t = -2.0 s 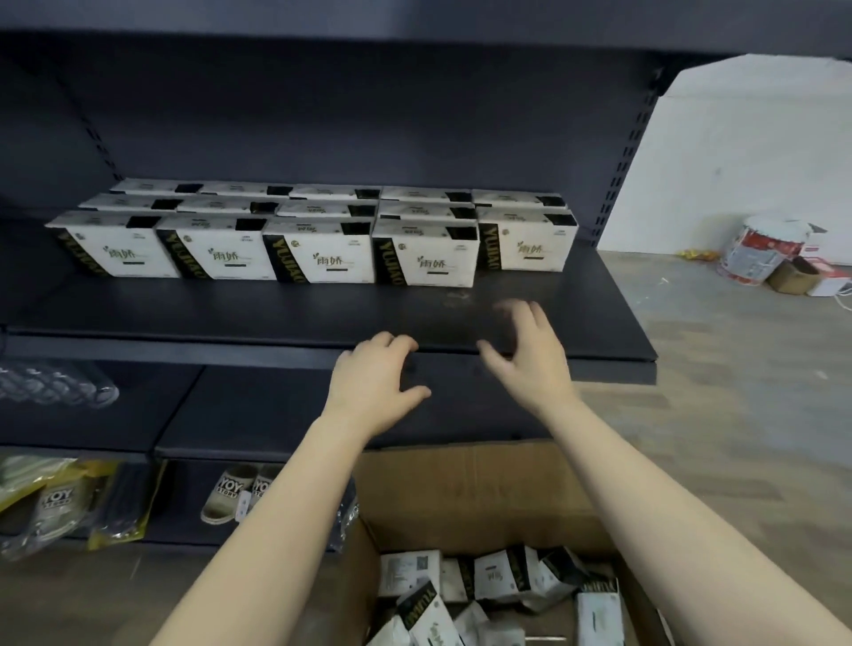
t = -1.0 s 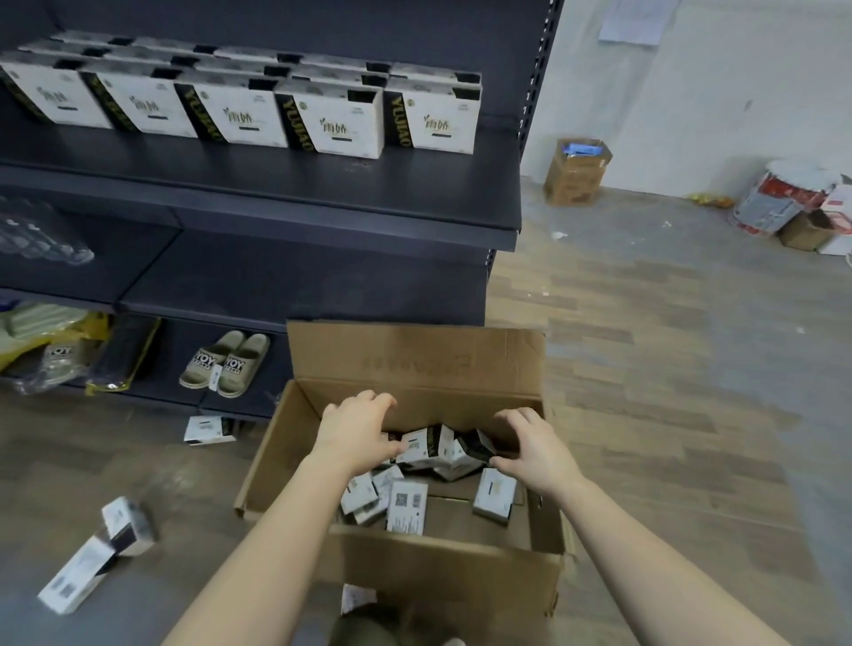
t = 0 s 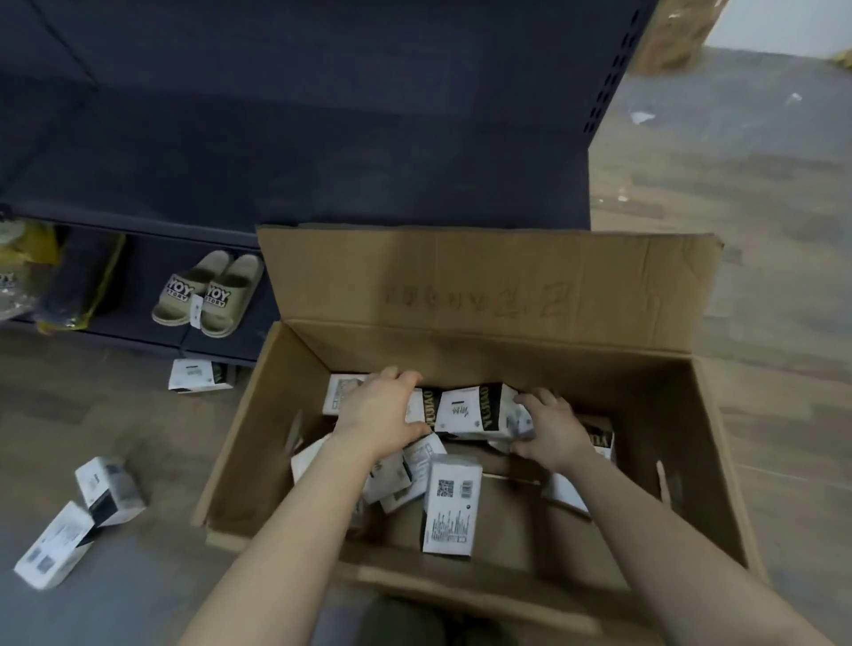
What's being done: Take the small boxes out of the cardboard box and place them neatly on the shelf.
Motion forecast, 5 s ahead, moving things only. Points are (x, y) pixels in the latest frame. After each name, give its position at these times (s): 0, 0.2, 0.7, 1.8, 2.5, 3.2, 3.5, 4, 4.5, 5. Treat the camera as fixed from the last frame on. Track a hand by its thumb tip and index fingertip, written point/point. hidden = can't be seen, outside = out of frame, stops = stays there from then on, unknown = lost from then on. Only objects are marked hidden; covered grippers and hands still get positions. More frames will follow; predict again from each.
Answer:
white and black tissue pack: (473, 410) (473, 410) (468, 416) (536, 242) outside outside outside outside outside outside
left hand: (432, 421)/(422, 372) (433, 426)/(423, 378) (428, 433)/(417, 387) (484, 292)/(461, 171) (651, 159)/outside unknown
right hand: (508, 446)/(517, 398) (496, 450)/(504, 402) (491, 443)/(493, 396) (625, 321)/(624, 190) outside outside outside unknown

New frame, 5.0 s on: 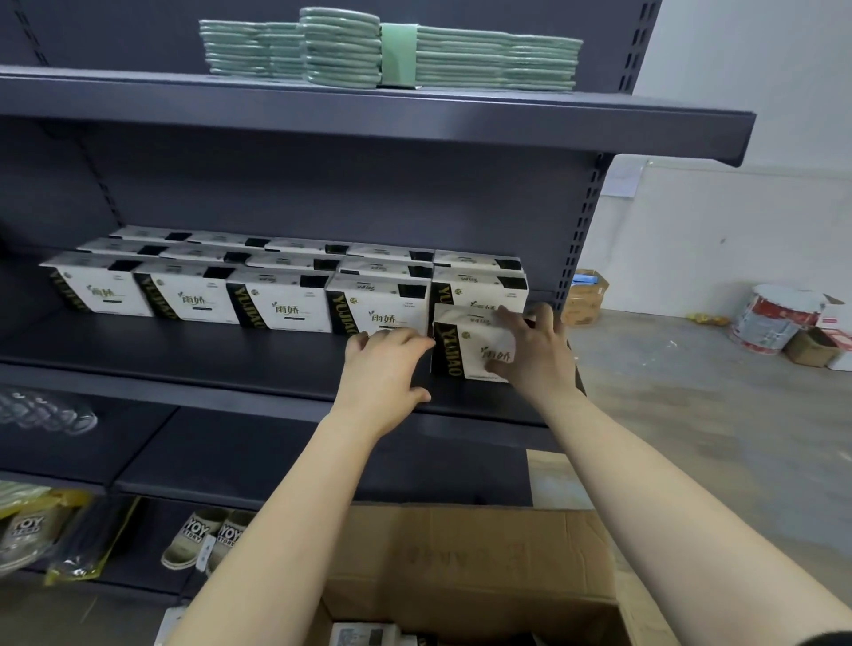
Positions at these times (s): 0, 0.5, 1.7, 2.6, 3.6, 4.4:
white and black tissue pack: (479, 345) (470, 319) (480, 322) stops
left hand: (432, 387)/(435, 330) (413, 388)/(424, 340) (474, 590)/(474, 525) outside outside/(483, 644) outside
right hand: (487, 364)/(500, 312) (478, 336)/(488, 290) (555, 564)/(557, 517) outside outside outside/(529, 640)

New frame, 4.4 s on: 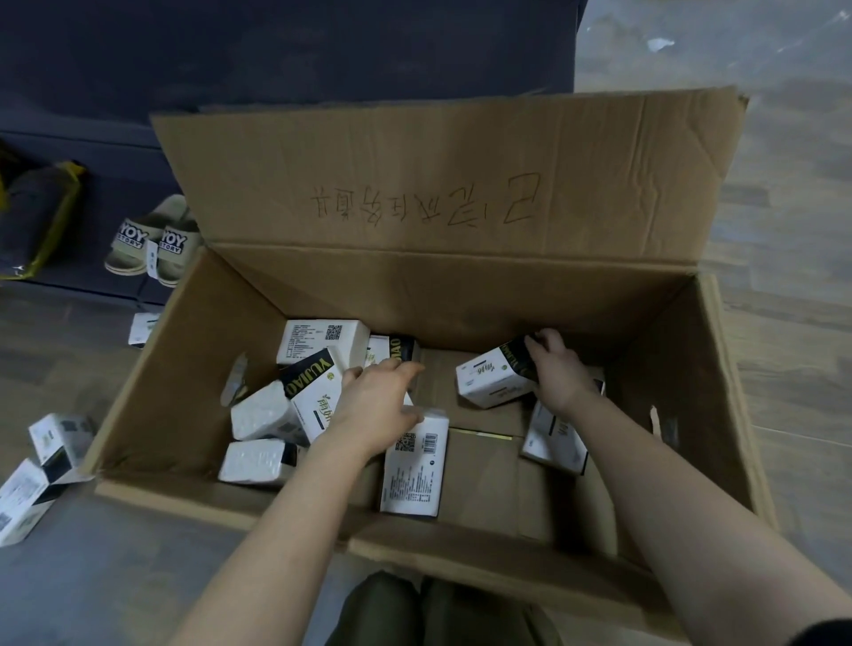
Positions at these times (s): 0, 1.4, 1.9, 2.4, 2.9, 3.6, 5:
white and black tissue pack: (498, 373) (627, 183) hidden hidden hidden hidden hidden
left hand: (420, 405)/(422, 356) (552, 143)/(561, 26) unknown
right hand: (542, 378)/(528, 337) (718, 199)/(735, 143) unknown

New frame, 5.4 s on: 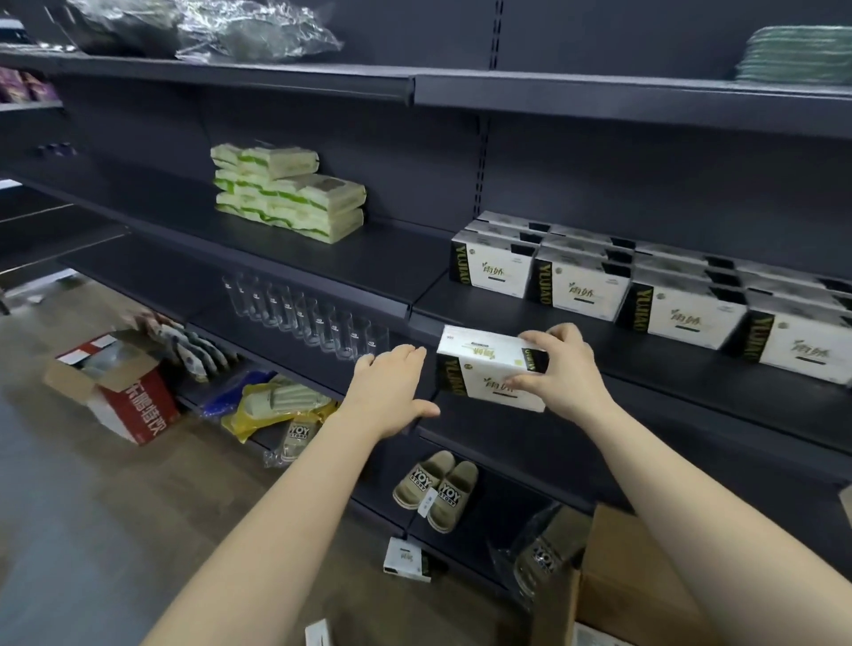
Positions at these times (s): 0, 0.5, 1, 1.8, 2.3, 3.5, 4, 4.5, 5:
white and black tissue pack: (490, 369) (490, 307) (477, 280) stops
left hand: (441, 403)/(423, 341) (450, 342)/(446, 299) (430, 311)/(434, 275) (460, 330)/(469, 305) (561, 442)/(584, 406) outside outside outside outside
right hand: (504, 380)/(521, 333) (495, 307)/(519, 276) (479, 288)/(505, 257) (505, 343)/(525, 318) (630, 508)/(665, 493) outside outside outside outside

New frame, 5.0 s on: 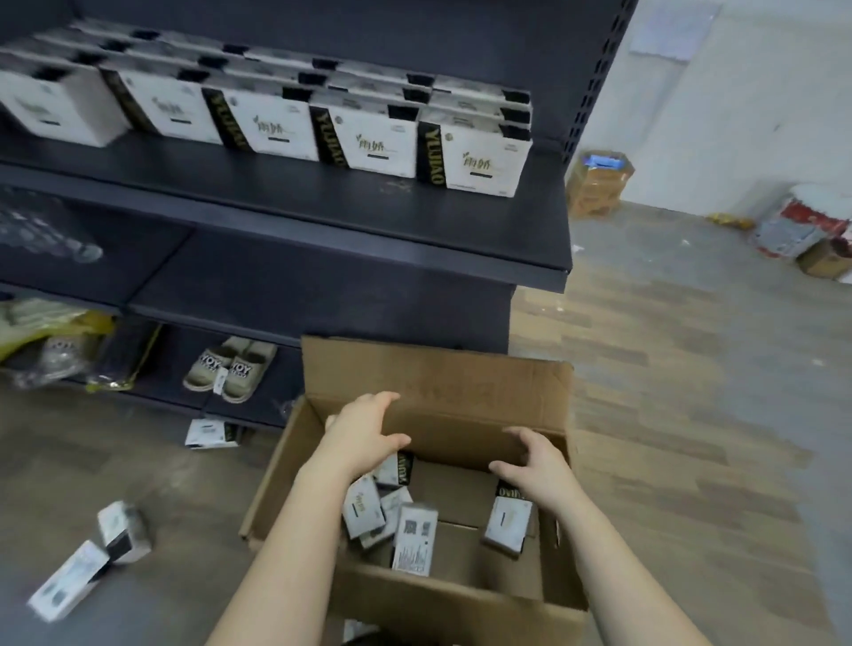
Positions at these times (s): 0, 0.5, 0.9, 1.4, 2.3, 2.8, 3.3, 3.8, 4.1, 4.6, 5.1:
white and black tissue pack: (415, 539) (415, 539) (415, 539) (414, 548) (415, 531) (417, 467) (427, 425) (458, 374) (465, 393) (478, 382) (432, 387)
left hand: (409, 432)/(398, 388) (359, 445)/(352, 409) (363, 461)/(358, 428) (369, 496)/(363, 466) (370, 500)/(364, 470) (379, 468)/(374, 426) (398, 446)/(387, 401) (460, 416)/(429, 370) (448, 386)/(454, 365) (435, 353)/(403, 324) (447, 380)/(440, 338)
right hand: (489, 464)/(502, 428) (441, 474)/(452, 441) (429, 503)/(440, 469) (418, 531)/(424, 497) (424, 516)/(427, 491) (428, 460)/(438, 428) (454, 429)/(459, 395) (460, 376)/(474, 382) (485, 370)/(453, 373) (502, 359)/(465, 362) (465, 367)/(468, 329)

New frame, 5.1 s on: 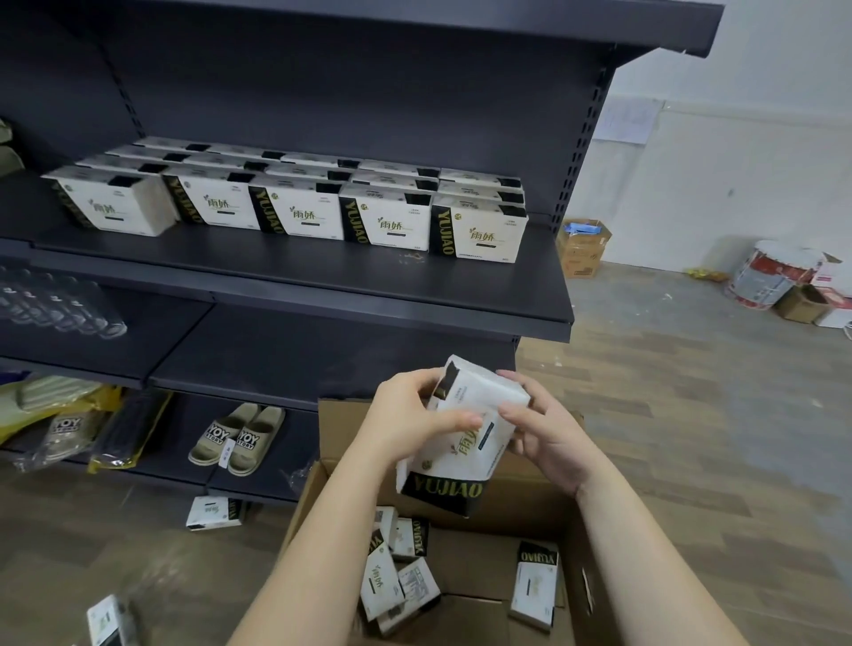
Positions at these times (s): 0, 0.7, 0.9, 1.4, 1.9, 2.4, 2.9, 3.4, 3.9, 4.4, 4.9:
white and black tissue pack: (459, 434) (483, 460) (485, 488) (402, 530) (149, 531) (120, 415) (148, 312) (163, 236) (176, 213) (186, 204) (181, 204)
left hand: (480, 420)/(469, 383) (501, 465)/(481, 407) (480, 505)/(446, 430) (361, 551)/(332, 464) (86, 557)/(44, 446) (50, 456)/(23, 358) (90, 343)/(66, 263) (114, 291)/(109, 233) (116, 254)/(127, 215) (124, 242)/(135, 209) (112, 256)/(129, 223)
right hand: (496, 407)/(492, 376) (509, 450)/(512, 409) (522, 474)/(520, 434) (437, 536)/(432, 457) (199, 528)/(218, 459) (152, 427)/(185, 369) (172, 322)/(199, 280) (184, 248)/(215, 213) (191, 233)/(229, 184) (200, 225)/(235, 186) (189, 241)/(229, 196)

